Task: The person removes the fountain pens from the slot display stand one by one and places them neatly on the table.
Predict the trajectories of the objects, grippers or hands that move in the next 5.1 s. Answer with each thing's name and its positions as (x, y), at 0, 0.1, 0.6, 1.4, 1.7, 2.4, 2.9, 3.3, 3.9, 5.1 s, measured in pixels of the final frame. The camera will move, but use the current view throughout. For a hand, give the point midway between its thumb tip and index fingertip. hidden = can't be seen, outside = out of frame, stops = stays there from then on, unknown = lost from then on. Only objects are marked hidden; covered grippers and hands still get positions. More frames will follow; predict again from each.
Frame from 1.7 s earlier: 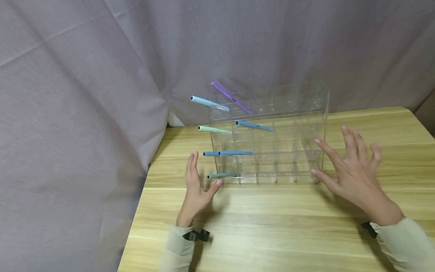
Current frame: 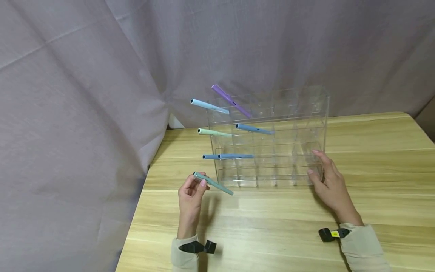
gray-green fountain pen: (213, 184) (212, 186) (202, 190) (195, 182) (194, 183) (196, 183) (198, 184) (199, 184) (201, 186) (201, 186)
left hand: (213, 177) (213, 177) (211, 176) (204, 176) (202, 177) (204, 178) (205, 180) (206, 180) (207, 176) (216, 158)

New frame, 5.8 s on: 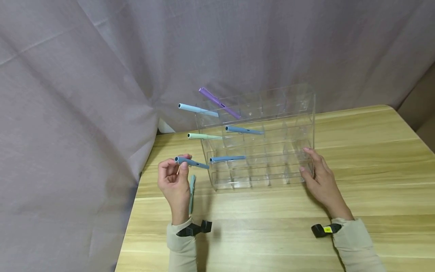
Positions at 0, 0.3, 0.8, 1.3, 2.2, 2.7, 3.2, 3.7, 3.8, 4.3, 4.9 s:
blue fountain pen: (192, 163) (182, 163) (181, 163) (180, 167) (174, 175) (179, 181) (180, 184) (184, 185) stops
left hand: (190, 162) (191, 162) (188, 158) (188, 163) (182, 172) (186, 177) (187, 179) (192, 181) stops

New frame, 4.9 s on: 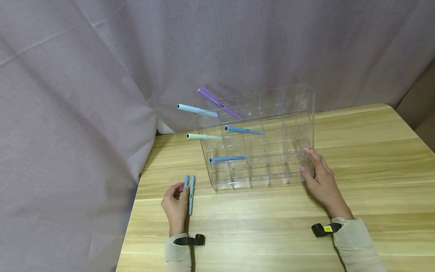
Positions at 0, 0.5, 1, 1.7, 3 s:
pale mint fountain pen: (204, 137) (204, 137) (204, 137) (204, 137) (192, 137)
left hand: (193, 184) (192, 178) (196, 160) (200, 140) (194, 134)

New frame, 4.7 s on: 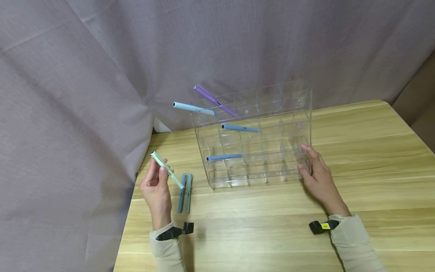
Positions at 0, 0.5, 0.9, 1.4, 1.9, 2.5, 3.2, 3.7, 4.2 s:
pale mint fountain pen: (168, 170) (168, 177) (167, 182) (167, 185) (169, 185) (172, 184) (176, 184) (177, 184) (178, 188)
left hand: (167, 160) (168, 167) (169, 171) (174, 173) (178, 178) (181, 180) (184, 180) (184, 180) (187, 174)

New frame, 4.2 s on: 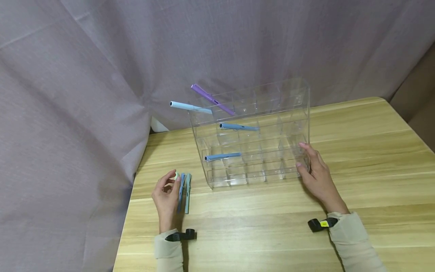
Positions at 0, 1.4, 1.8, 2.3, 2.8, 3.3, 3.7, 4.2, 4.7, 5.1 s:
blue fountain pen: (223, 156) (224, 157) (225, 156) (213, 156) (205, 162) (205, 164) (195, 166) (188, 168) (180, 173) (171, 174)
left hand: (186, 174) (223, 156) (226, 156) (215, 155) (208, 156) (211, 157) (203, 161) (196, 163) (187, 169) (178, 170)

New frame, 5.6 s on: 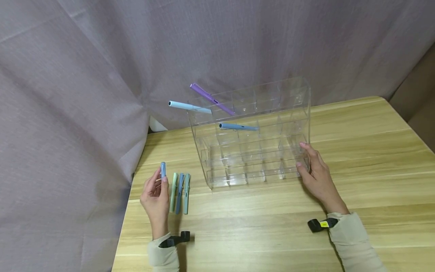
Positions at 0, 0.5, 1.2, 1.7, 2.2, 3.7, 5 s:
blue fountain pen: (164, 178) (163, 180) (162, 184) (163, 185) (167, 187) (169, 193) (169, 193)
left hand: (171, 173) (172, 175) (172, 178) (171, 180) (174, 180) (175, 175) (203, 152)

